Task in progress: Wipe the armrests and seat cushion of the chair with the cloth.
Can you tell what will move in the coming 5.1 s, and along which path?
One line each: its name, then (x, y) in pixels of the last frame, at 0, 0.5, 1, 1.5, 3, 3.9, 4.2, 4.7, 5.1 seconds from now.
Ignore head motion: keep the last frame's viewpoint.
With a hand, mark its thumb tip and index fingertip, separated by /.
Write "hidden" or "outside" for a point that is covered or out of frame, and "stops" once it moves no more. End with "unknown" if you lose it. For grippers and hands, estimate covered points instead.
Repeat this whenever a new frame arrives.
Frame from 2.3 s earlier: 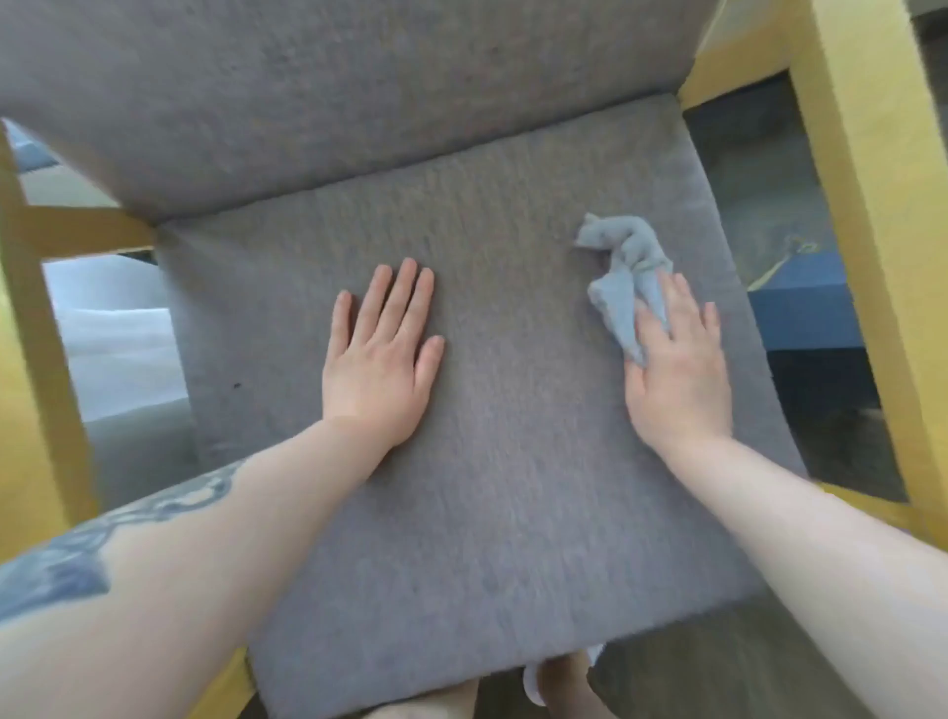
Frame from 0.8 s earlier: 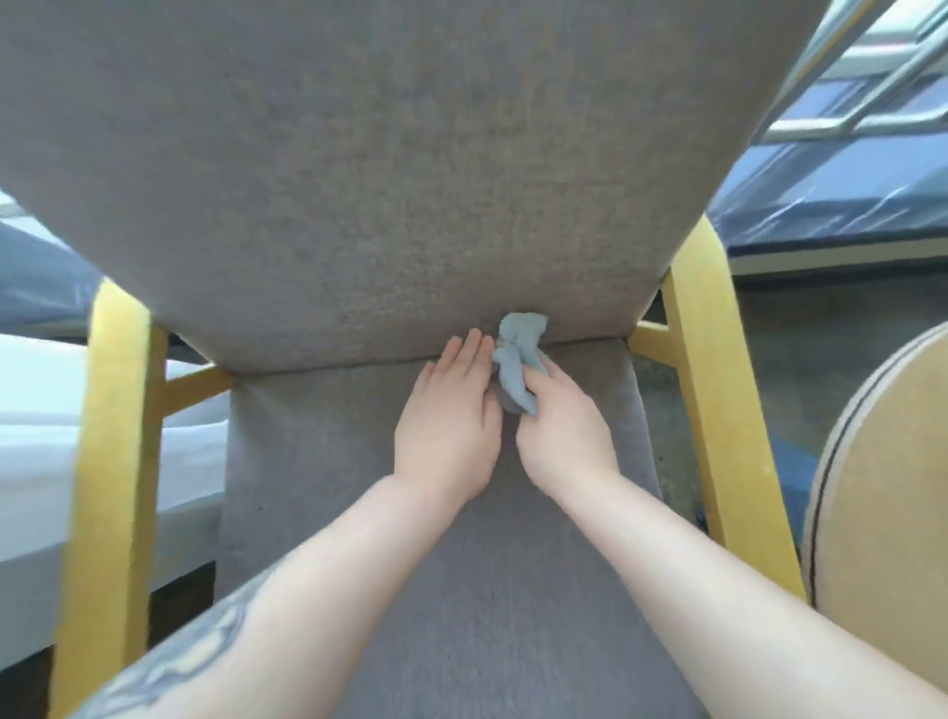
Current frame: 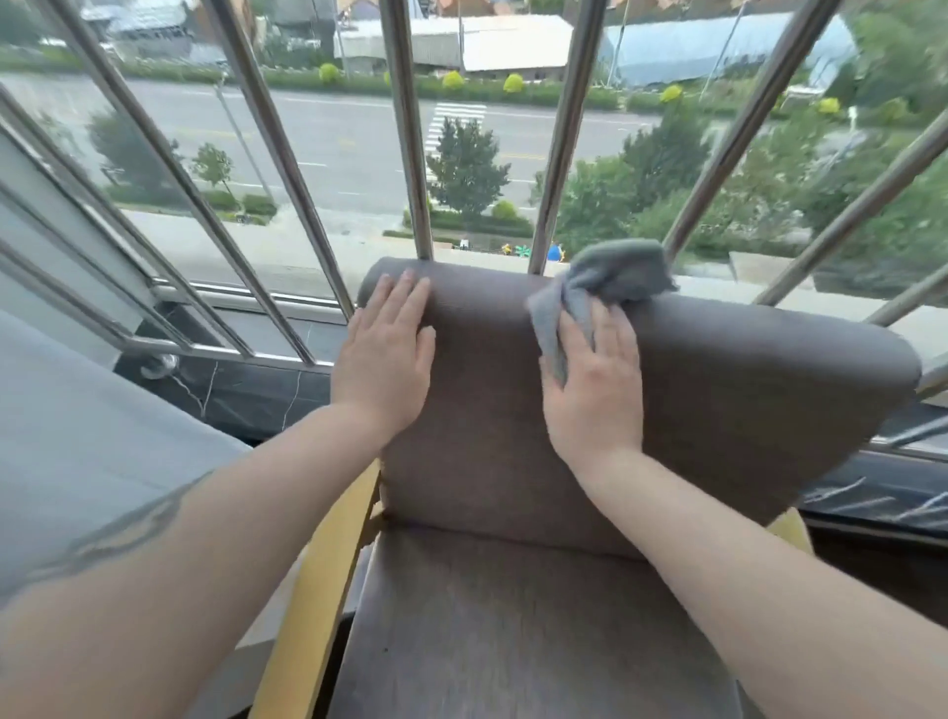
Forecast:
light blue-grey cloth: (590, 289) (485, 295) (413, 267) (490, 296) (927, 338) (920, 413) (891, 424) (915, 365) (898, 394)
left hand: (427, 322)/(424, 269) (419, 309)/(421, 283) (416, 315)/(386, 284) (458, 321)/(446, 275) (869, 378)/(900, 335) (882, 376)/(907, 333) (881, 376)/(904, 334) (889, 375)/(903, 333) (891, 375)/(903, 335)
right hand: (554, 364)/(558, 316) (509, 334)/(482, 300) (412, 300)/(405, 282) (527, 344)/(501, 311) (931, 365)/(904, 345) (915, 398)/(919, 413) (890, 411)/(893, 432) (930, 360)/(902, 349) (906, 388)/(888, 379)

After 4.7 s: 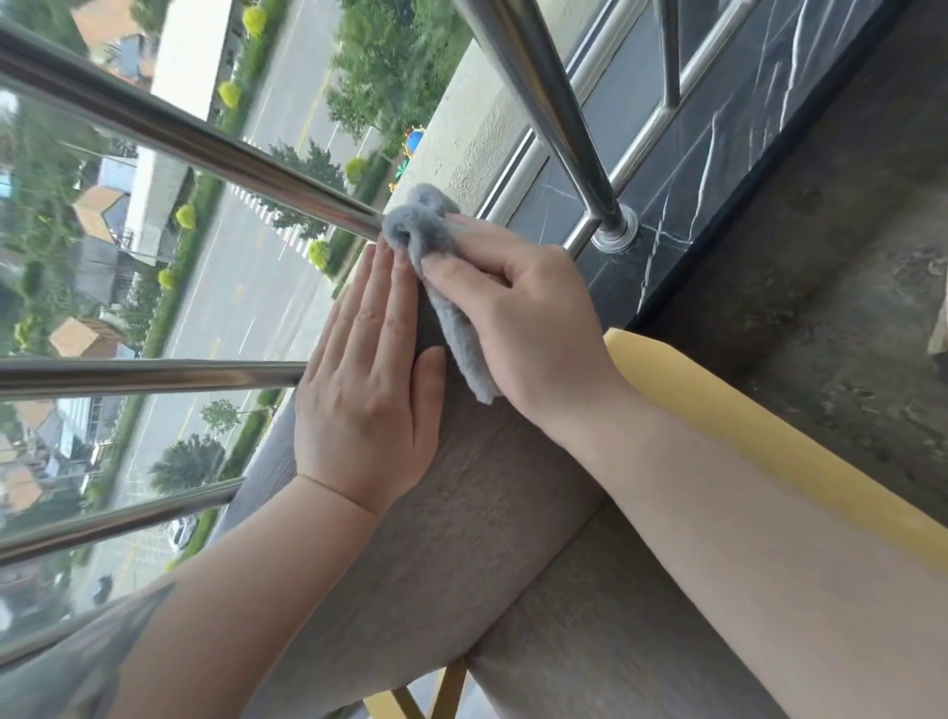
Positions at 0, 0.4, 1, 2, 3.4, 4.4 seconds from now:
light blue-grey cloth: (436, 267) (482, 286) (441, 268) (440, 250) (478, 285) (542, 347)
left hand: (423, 328)/(386, 252) (424, 327)/(389, 254) (423, 328)/(389, 253) (424, 329)/(403, 253) (421, 329)/(388, 258) (397, 400)/(407, 417)
right hand: (430, 253)/(407, 270) (480, 268)/(452, 291) (447, 260)/(409, 268) (456, 254)/(418, 260) (502, 286)/(469, 285) (528, 406)/(559, 361)

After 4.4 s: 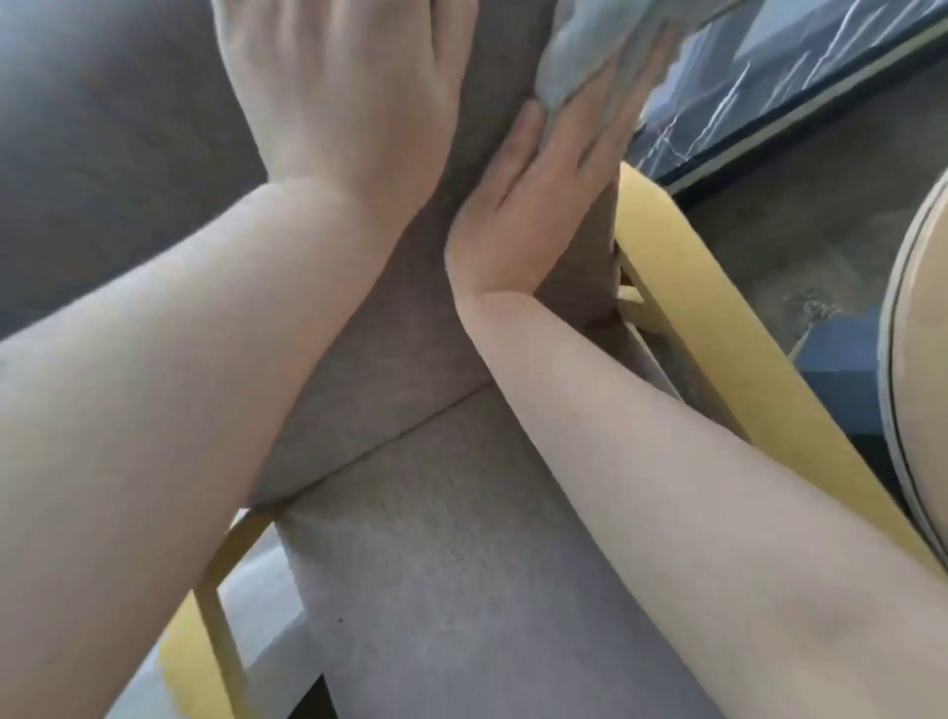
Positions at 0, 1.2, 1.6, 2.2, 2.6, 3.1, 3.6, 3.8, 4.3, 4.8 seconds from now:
light blue-grey cloth: (600, 37) (480, 404) (386, 526) (314, 537) (129, 629) outside outside outside outside outside
left hand: outside/(394, 9) (358, 461)/(319, 414) (408, 609)/(372, 582) (358, 649)/(317, 626) (188, 684)/(169, 641) (178, 529)/(162, 493) (162, 532)/(146, 492) (143, 539)/(106, 507) (159, 531)/(130, 499) (171, 527)/(135, 499)
right hand: (536, 130)/(600, 86) (462, 463)/(445, 432) (397, 585)/(403, 566) (346, 564)/(328, 547) (190, 614)/(155, 625) outside outside outside/(0, 439) (67, 495)/(84, 463) (127, 488)/(125, 472)

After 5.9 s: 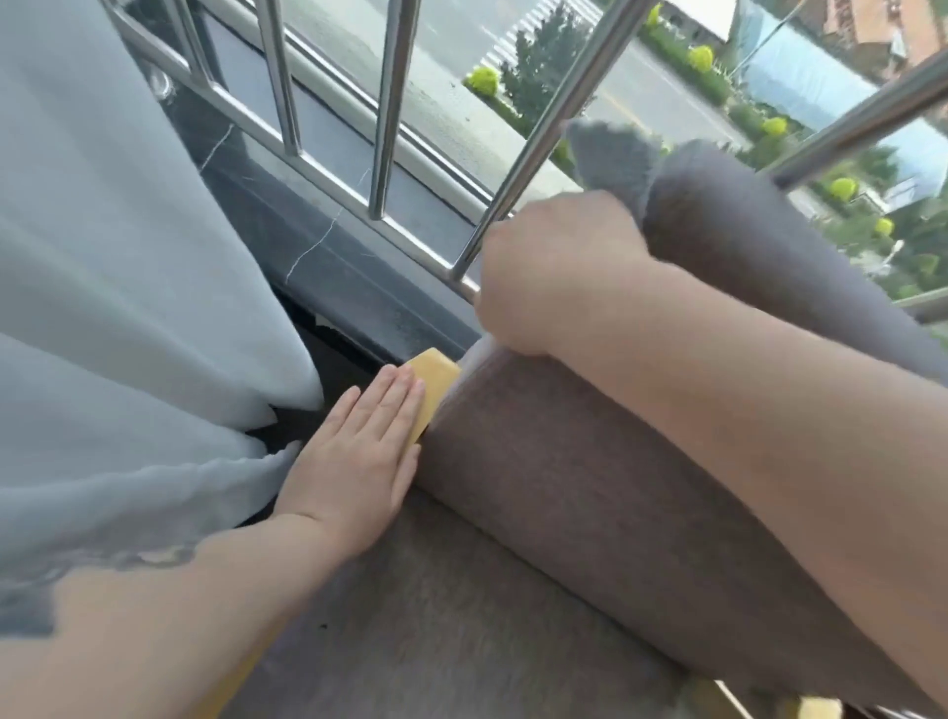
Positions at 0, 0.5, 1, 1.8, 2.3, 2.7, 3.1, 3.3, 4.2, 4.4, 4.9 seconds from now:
light blue-grey cloth: (610, 170) (473, 350) (503, 289) (820, 215) (928, 355) outside outside outside outside outside outside
left hand: (411, 440)/(409, 382) (404, 443)/(411, 376) (409, 440)/(412, 387) (416, 446)/(407, 383) (758, 368)/(840, 223) (916, 407)/outside outside outside outside outside unknown
right hand: (486, 255)/(491, 280) (400, 418)/(399, 401) (425, 373)/(428, 376) (772, 213)/(744, 174) (891, 404)/(901, 330) outside outside outside outside outside outside

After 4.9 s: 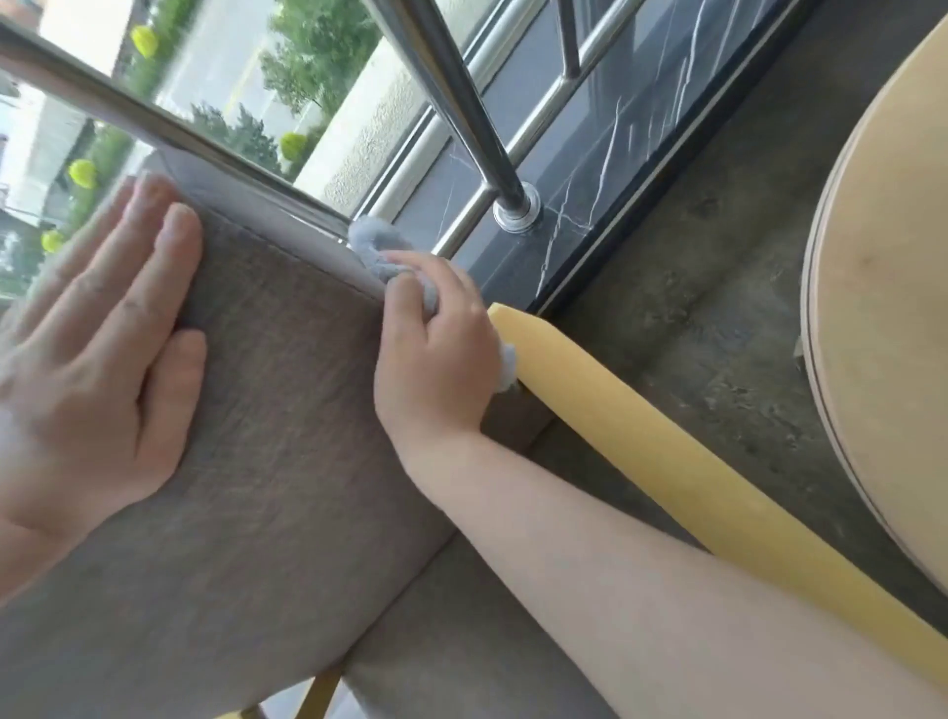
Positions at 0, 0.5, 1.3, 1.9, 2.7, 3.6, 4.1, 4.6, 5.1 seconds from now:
light blue-grey cloth: (412, 279) (609, 380) (703, 460) outside outside outside outside (503, 645) (435, 686)
right hand: (400, 277)/(367, 273) (648, 466)/(617, 424) (713, 545)/(689, 478) outside outside outside outside (500, 708)/(479, 653) (504, 715)/(469, 698)

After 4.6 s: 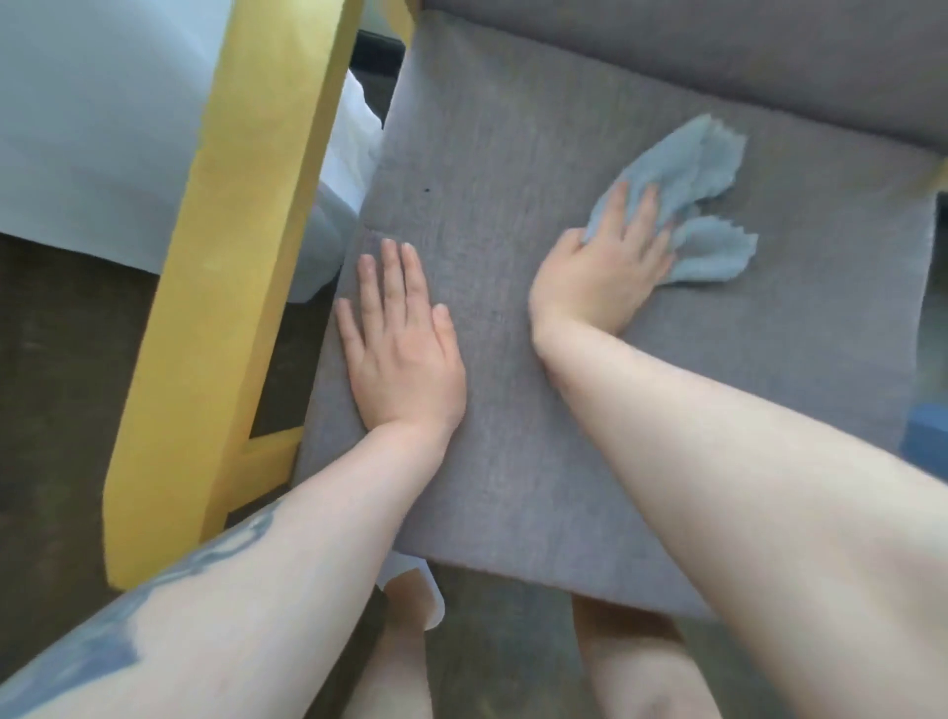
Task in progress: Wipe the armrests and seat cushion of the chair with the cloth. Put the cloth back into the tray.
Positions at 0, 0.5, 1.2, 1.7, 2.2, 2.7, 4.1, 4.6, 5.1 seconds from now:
light blue-grey cloth: (681, 205) (540, 156) (696, 213) (125, 288) (221, 45) outside (153, 261) (255, 18) (30, 605)
left hand: (429, 307)/(393, 249) (501, 212)/(461, 161) (433, 349)/(403, 270) (98, 510)/(19, 480) (136, 390)/(64, 335) (295, 176)/(281, 88) (152, 463)/(100, 387) (158, 465)/(90, 400) outside
right hand: (569, 250)/(592, 201) (578, 255)/(539, 213) (652, 253)/(644, 209) (239, 344)/(162, 333) (267, 201)/(198, 148) outside (185, 368)/(141, 323) (213, 137)/(221, 112) (56, 700)/outside

